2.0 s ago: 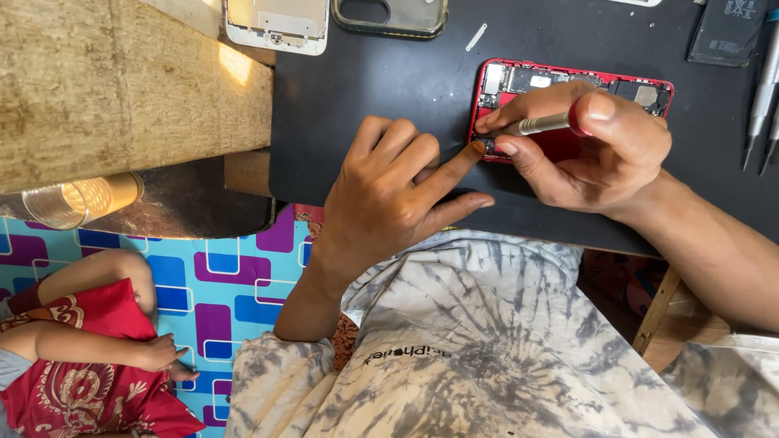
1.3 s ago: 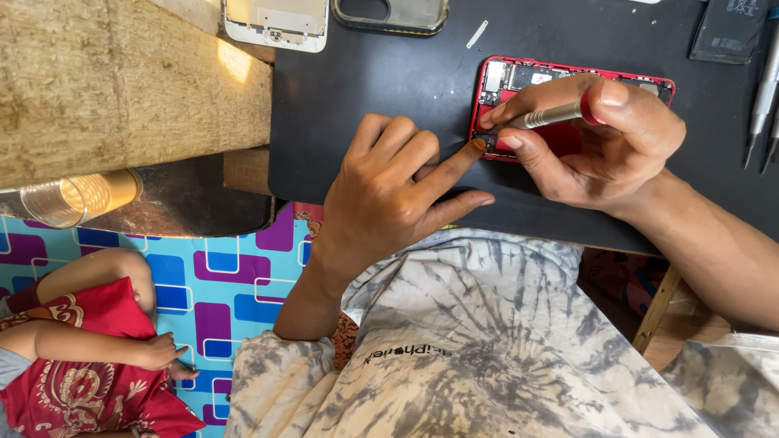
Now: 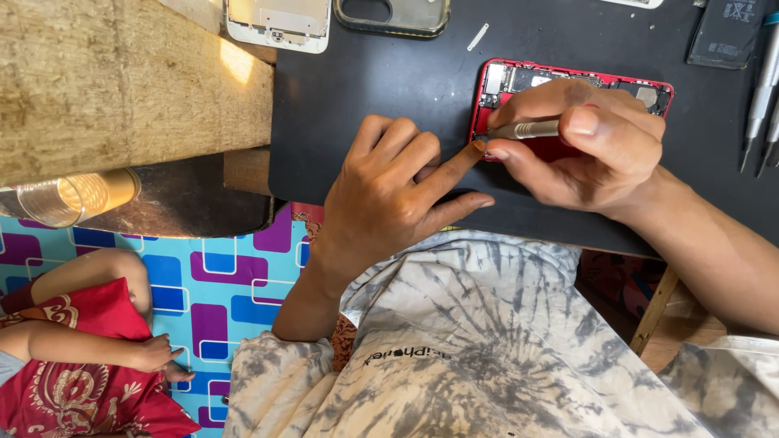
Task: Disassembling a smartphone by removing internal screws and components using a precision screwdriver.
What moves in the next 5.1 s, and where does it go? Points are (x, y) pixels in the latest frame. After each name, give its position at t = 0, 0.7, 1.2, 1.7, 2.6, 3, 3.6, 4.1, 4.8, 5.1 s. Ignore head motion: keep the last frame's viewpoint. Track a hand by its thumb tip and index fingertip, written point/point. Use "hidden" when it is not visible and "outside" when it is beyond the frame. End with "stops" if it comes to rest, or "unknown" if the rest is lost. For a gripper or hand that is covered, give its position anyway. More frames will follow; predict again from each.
silver precision screwdriver with red cap: (533, 129) (528, 126) (529, 123) (531, 115) (569, 89) (594, 74) (566, 113) (554, 122) (539, 133) (545, 131)
right hand: (490, 150)/(566, 117) (486, 145)/(559, 116) (497, 135)/(564, 105) (502, 128)/(568, 87) (525, 107)/(682, 51) (552, 76)/(722, 30) (535, 127)/(662, 79) (518, 143)/(638, 85) (504, 156)/(562, 110) (508, 151)/(590, 108)

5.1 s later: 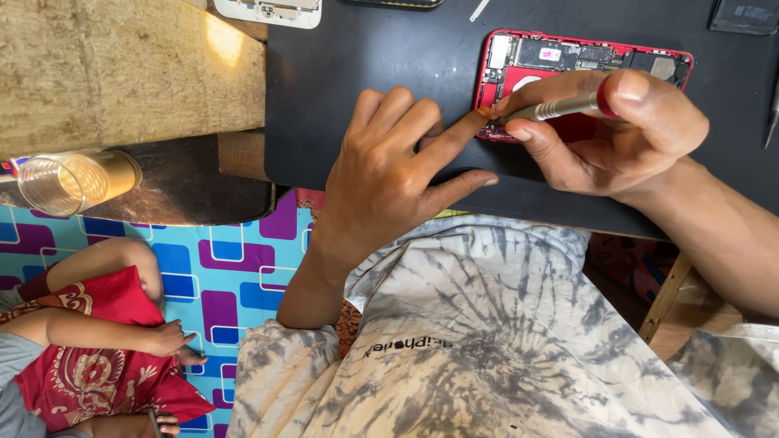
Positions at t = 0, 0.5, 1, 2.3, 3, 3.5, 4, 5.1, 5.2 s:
silver precision screwdriver with red cap: (556, 108) (552, 116) (543, 118) (546, 109) (560, 104) (560, 105) (589, 89) (519, 70) (531, 63)
right hand: (516, 131)/(608, 80) (507, 140)/(607, 89) (505, 140)/(582, 109) (499, 138)/(598, 82) (538, 120)/(640, 67) (534, 122)/(635, 63) (560, 99)/(692, 28) (479, 77)/(497, 76) (482, 77)/(513, 86)

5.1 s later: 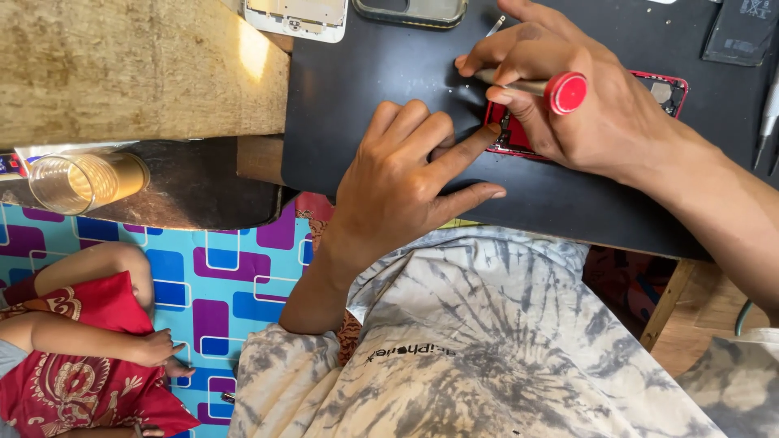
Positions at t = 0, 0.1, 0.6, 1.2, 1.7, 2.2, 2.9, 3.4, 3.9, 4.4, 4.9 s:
silver precision screwdriver with red cap: (526, 85) (537, 79) (548, 51) (550, 53) (551, 51) (556, 47) (593, 54) (587, 67) (585, 77) stops
left hand: (504, 184)/(492, 133) (505, 183)/(494, 132) (505, 181)/(494, 128) (503, 181)/(495, 128) (506, 183)/(497, 133) (505, 183)/(496, 132) (494, 157)/(494, 126) (494, 151)/(489, 126) (494, 150)/(491, 125) (485, 145)/(491, 125) (487, 143)/(489, 125)
right hand: (490, 90)/(505, 90) (492, 90)/(520, 99) (502, 76)/(542, 44) (508, 78)/(546, 44) (521, 69)/(556, 45) (529, 66)/(563, 43) (570, 64)/(610, 41) (559, 77)/(594, 56) (552, 90)/(586, 67) stops

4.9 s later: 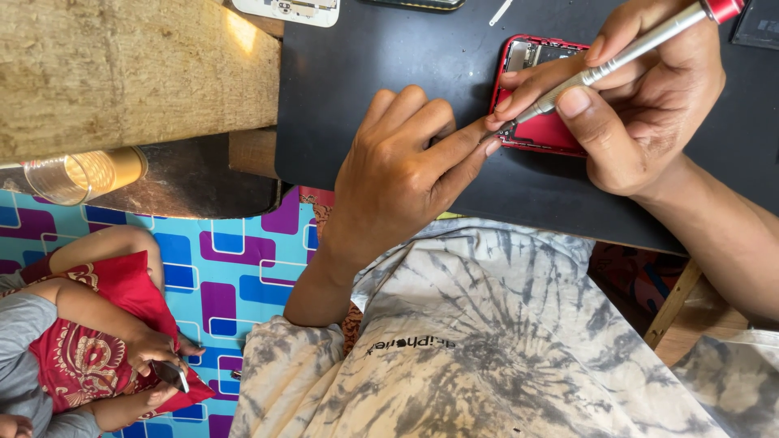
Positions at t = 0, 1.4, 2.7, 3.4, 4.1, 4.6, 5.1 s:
silver precision screwdriver with red cap: (604, 68) (621, 90) (566, 128) (566, 129) (590, 13) (573, 10) (575, 7)
left hand: (493, 139)/(496, 119) (510, 159)/(499, 120) (507, 159)/(502, 119) (508, 159)/(500, 121) (510, 169)/(501, 125) (512, 175)/(506, 137) (512, 177)/(503, 136)
right hand: (567, 83)/(612, 57) (565, 97)/(774, 48) (517, 153)/(621, 113) (511, 140)/(608, 122) (571, 13)/outside (553, 14)/outside (549, 14)/outside

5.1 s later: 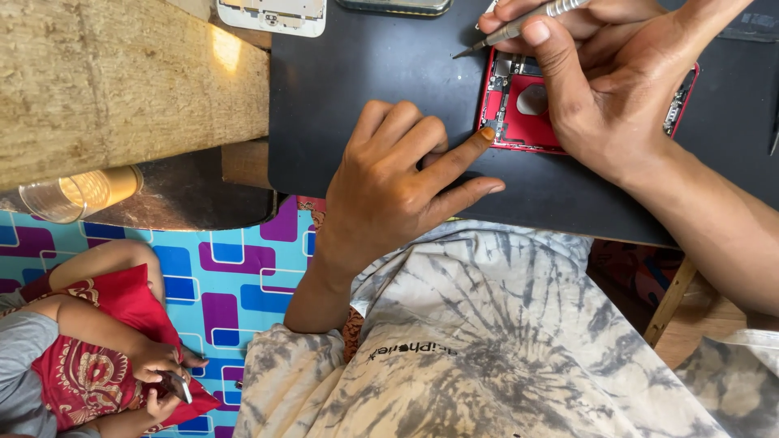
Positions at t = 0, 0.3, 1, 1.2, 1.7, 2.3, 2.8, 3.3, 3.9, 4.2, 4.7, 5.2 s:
silver precision screwdriver with red cap: (557, 7) (556, 7) (528, 18) (527, 16) (526, 17) (590, 15) (601, 103) (599, 112) (585, 126) stops
right hand: (534, 14)/outside (532, 13)/outside (545, 1)/outside (544, 0)/outside (542, 3)/outside outside (583, 117)/(649, 100) (586, 125)/(640, 89) (565, 132)/(602, 116) (561, 137)/(598, 117) stops

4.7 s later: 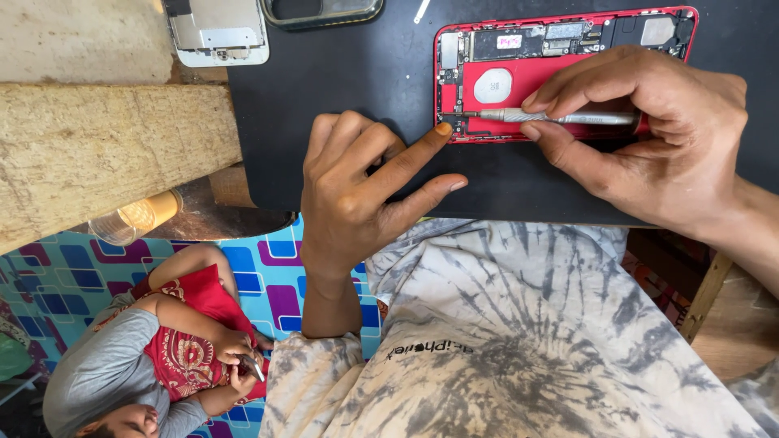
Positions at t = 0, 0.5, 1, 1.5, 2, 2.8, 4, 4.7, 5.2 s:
silver precision screwdriver with red cap: (557, 117) (557, 117) (556, 117) (550, 106) (552, 109) (544, 111) (690, 38) (497, 5) outside
left hand: (465, 177)/(449, 133) (465, 179)/(449, 135) (465, 179)/(449, 135) (467, 178)/(449, 135) (466, 177)/(448, 138) (467, 179)/(451, 137) (457, 184)/(438, 147) (452, 188)/(433, 150) (452, 189)/(433, 150)
right hand: (536, 129)/(568, 107) (536, 127)/(570, 105) (536, 129)/(567, 104) (536, 109)/(551, 93) (538, 123)/(539, 109) (545, 112)/(549, 101) (739, 17)/outside (479, 1)/(489, 5) outside

